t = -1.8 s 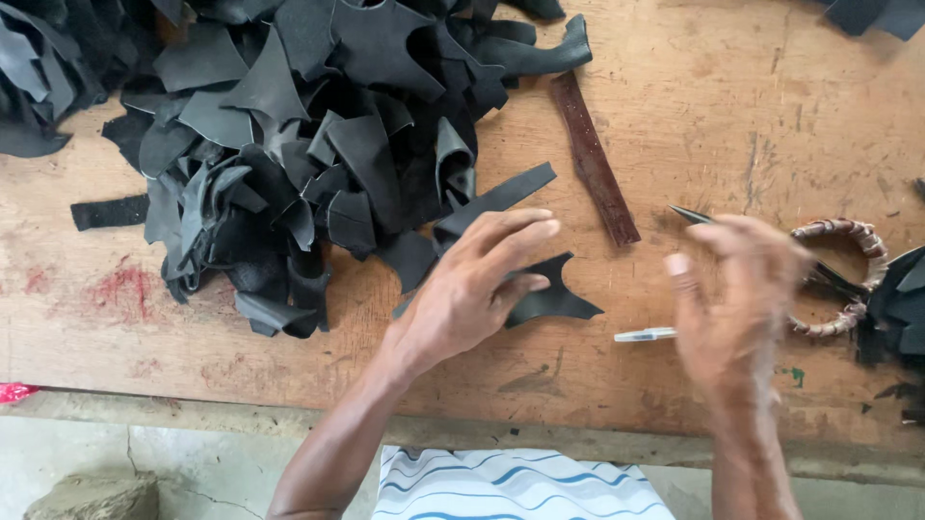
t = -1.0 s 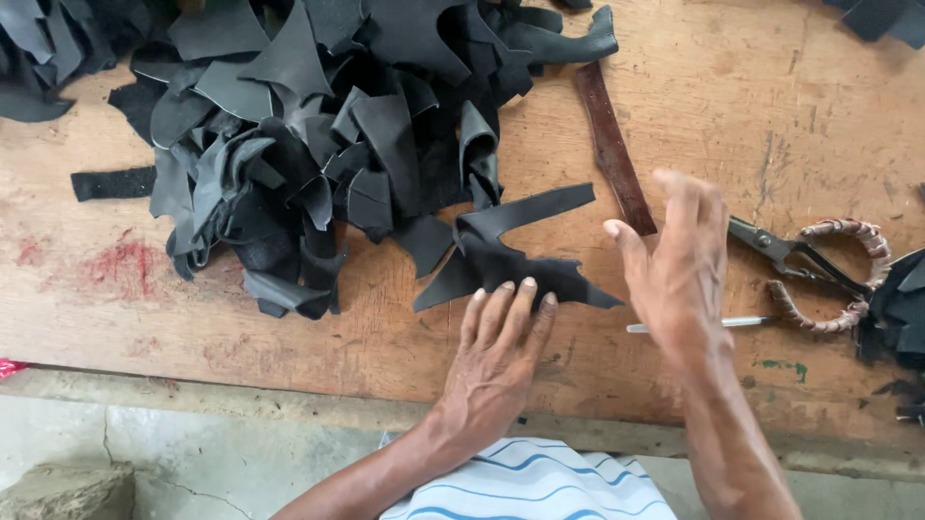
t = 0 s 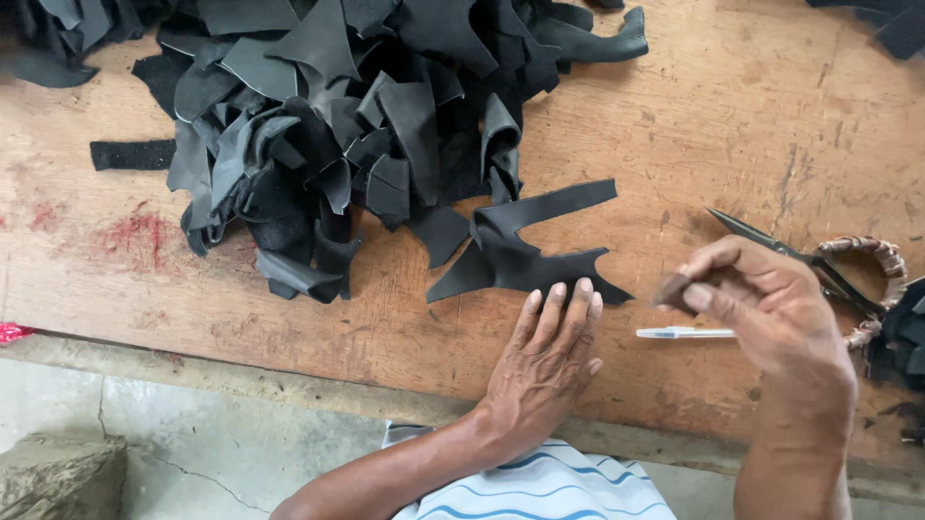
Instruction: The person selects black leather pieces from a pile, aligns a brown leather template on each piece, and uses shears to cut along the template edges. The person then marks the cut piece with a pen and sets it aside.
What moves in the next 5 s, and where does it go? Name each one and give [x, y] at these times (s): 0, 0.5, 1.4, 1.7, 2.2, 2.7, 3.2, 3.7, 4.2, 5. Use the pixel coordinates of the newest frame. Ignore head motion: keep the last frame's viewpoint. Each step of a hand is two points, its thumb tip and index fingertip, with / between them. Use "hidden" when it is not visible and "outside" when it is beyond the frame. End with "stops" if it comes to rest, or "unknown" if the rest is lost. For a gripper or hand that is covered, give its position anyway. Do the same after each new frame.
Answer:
brown leather template strip: [694, 282] [779, 296] [573, 273] [553, 271] [558, 278] [578, 281] [675, 300] [571, 277] [550, 280] [544, 279]
left hand: [596, 365]/[594, 299] [596, 366]/[595, 300] [597, 368]/[595, 307] [582, 374]/[584, 314] [546, 365]/[526, 300] [528, 359]/[507, 299] [558, 339]/[577, 323] [512, 316]/[522, 269] [510, 341]/[503, 291] [492, 335]/[482, 284]
right hand: [687, 295]/[683, 274] [752, 290]/[743, 265] [620, 300]/[622, 272] [603, 288]/[604, 265] [611, 290]/[608, 273] [655, 312]/[643, 296] [652, 347]/[658, 309] [611, 293]/[611, 276] [603, 293]/[601, 275] [614, 285]/[608, 263]

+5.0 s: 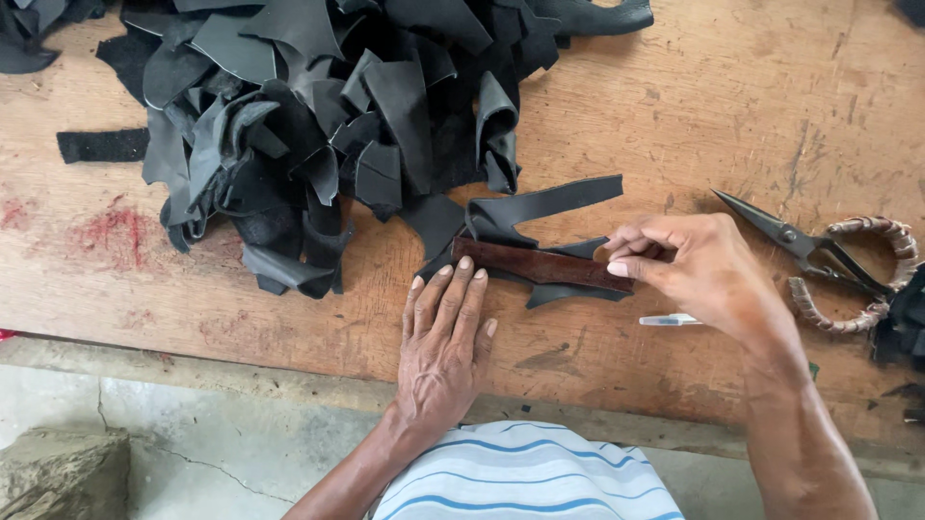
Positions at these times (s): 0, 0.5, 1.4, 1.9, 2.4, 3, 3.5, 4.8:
brown leather template strip: [543, 266] [544, 268] [550, 270] [551, 270] [524, 259] [550, 268] stops
left hand: [490, 324]/[480, 273] [492, 324]/[481, 274] [494, 325]/[487, 276] [494, 327]/[507, 268] [495, 336]/[524, 270] [529, 329]/[548, 271] [563, 292]/[577, 262] [559, 290]/[569, 258]
right hand: [616, 270]/[610, 247] [618, 271]/[615, 248] [620, 273]/[620, 254] [622, 271]/[620, 249] [550, 251]/[510, 222] [552, 224]/[515, 205] [616, 214]/[597, 196] [669, 278]/[664, 262]

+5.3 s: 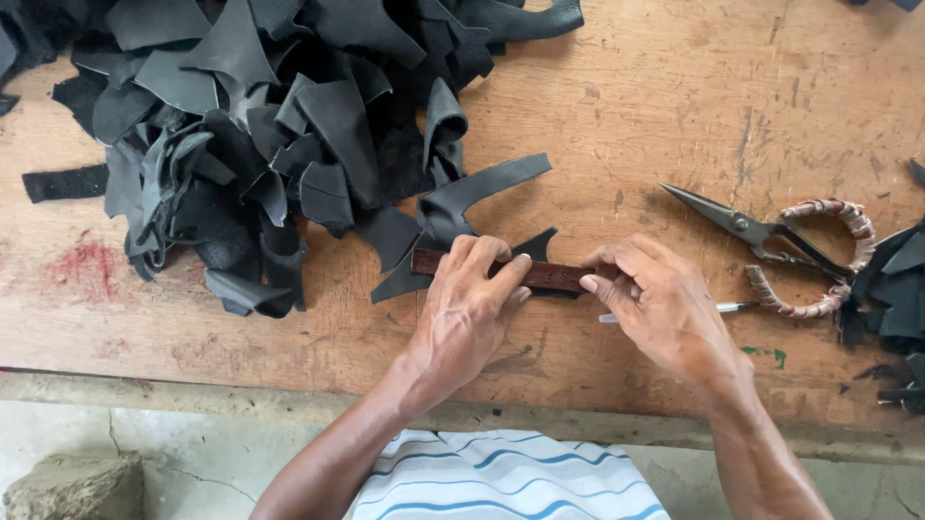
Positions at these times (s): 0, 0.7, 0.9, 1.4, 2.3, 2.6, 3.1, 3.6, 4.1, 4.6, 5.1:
brown leather template strip: [506, 272] [503, 271] [504, 270] [495, 270] [499, 271] [498, 270] [498, 271] [496, 272] [466, 216] stops
forked black leather piece: [451, 225] [452, 231] [454, 232] [453, 232] [456, 231] [456, 231] [456, 232] [457, 231] [472, 258] [471, 252] [461, 238]
shears with cloth-wrapped handles: [766, 234] [765, 233] [770, 231] [659, 360] [594, 416] [589, 414] [582, 416] [578, 414] [584, 408] [589, 401] [588, 385]
left hand: [525, 296]/[527, 261] [523, 296]/[525, 262] [511, 302]/[527, 259] [524, 313]/[526, 257] [523, 298]/[531, 257] [524, 296]/[530, 257] [523, 296]/[531, 255] [520, 298]/[531, 256] [516, 301]/[511, 286] [544, 273]/[545, 249] [547, 264]/[545, 231]
right hand: [587, 284]/[589, 265] [788, 265]/[806, 225] [771, 261]/[793, 249] [633, 395]/[639, 399] [582, 435]/[591, 454] [575, 431]/[582, 450] [568, 438]/[572, 456] [561, 433]/[567, 453] [564, 424]/[568, 444] [569, 432]/[570, 438] [564, 407]/[568, 411]

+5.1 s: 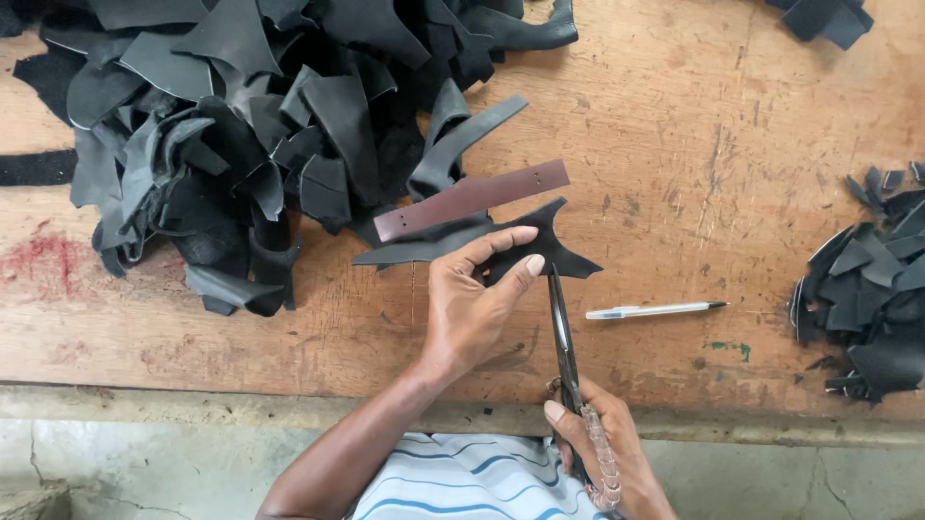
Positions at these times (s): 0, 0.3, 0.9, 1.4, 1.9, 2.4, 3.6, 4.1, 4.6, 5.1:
brown leather template strip: [471, 199] [471, 199] [471, 199] [471, 199] [471, 199] [471, 199] [471, 199] [471, 199] [471, 199] [455, 227]
forked black leather piece: [455, 237] [466, 242] [463, 244] [466, 245] [470, 256] [469, 258] [476, 269] [478, 265] [472, 269] [468, 253]
shears with cloth-wrapped handles: [569, 383] [573, 368] [572, 368] [569, 365] [570, 369] [570, 375] [611, 334] [680, 172] stops
left hand: [538, 263]/[535, 232] [548, 273]/[549, 242] [544, 278]/[545, 241] [546, 281]/[548, 242] [549, 301]/[552, 259] [553, 312]/[554, 264] [551, 315]/[545, 267] [522, 352]/[527, 296] [521, 354]/[540, 291] [523, 340]/[544, 289]
right hand: [548, 405]/[549, 410] [551, 395]/[550, 398] [550, 393]/[551, 402] [543, 393]/[543, 400] [546, 390]/[541, 395] [545, 396]/[545, 401] [578, 351]/[576, 363] [661, 207]/[700, 190] [696, 220]/[689, 194] [505, 185]/[496, 170]

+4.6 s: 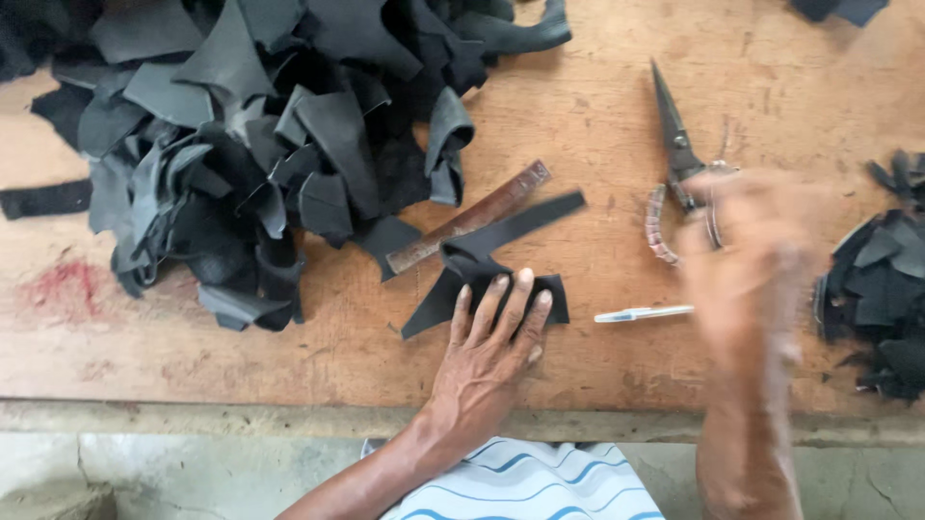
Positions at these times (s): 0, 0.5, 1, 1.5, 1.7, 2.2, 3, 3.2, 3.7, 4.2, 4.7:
brown leather template strip: [470, 218] [447, 239] [471, 200] [529, 277] [537, 275] [517, 286] [509, 281] [526, 280] [515, 279] [505, 278] [518, 282]
forked black leather piece: [477, 274] [472, 258] [473, 256] [478, 245] [480, 242] [481, 249] [481, 250] [483, 252] [464, 229] [483, 240] [479, 246]
left hand: [530, 358]/[546, 295] [532, 344]/[550, 292] [527, 347]/[553, 293] [521, 352]/[537, 291] [495, 356]/[519, 298] [501, 362]/[519, 306] [502, 361]/[512, 308] [506, 365]/[526, 309] [503, 361]/[522, 307] [519, 365]/[525, 305] [509, 357]/[516, 303]
right hand: [706, 215]/[697, 189] [506, 188]/[496, 174] [541, 191]/[545, 188] [597, 290]/[605, 273] [591, 298]/[590, 279] [575, 306]/[556, 272] [587, 308]/[580, 267] [617, 295]/[612, 280] [477, 283]/[448, 275] [582, 309]/[575, 265] [590, 299]/[581, 266]

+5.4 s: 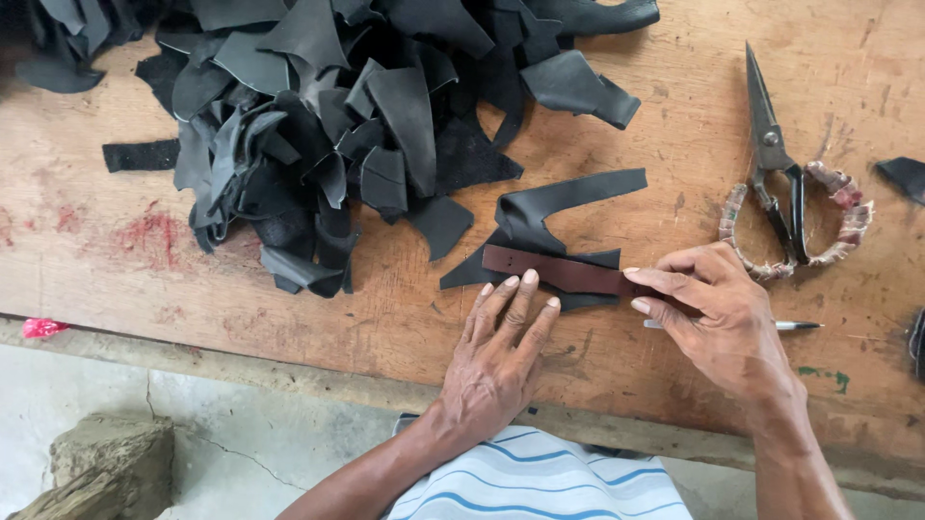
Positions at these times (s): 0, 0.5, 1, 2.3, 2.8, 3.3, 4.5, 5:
forked black leather piece: [529, 235] [534, 238] [538, 242] [531, 237] [519, 225] [517, 218] [491, 217] [509, 222]
white ballpoint pen: [781, 325] [781, 325] [781, 325] [781, 325] [753, 212] [712, 180] [683, 144] [683, 144]
small black leather scrap: hidden hidden hidden hidden hidden hidden outside [824, 322]
left hand: [540, 355]/[554, 305] [543, 358]/[555, 306] [543, 360]/[555, 310] [545, 335]/[567, 280] [570, 299]/[583, 279] [582, 293]/[582, 276] [541, 293]/[554, 252] [569, 292]/[581, 256]
right hand: [638, 309]/[633, 274] [638, 312]/[635, 274] [641, 312]/[636, 272] [674, 348]/[696, 307] [676, 245]/[694, 215] [708, 252]/[698, 196] [921, 354]/outside [836, 325]/[846, 304]

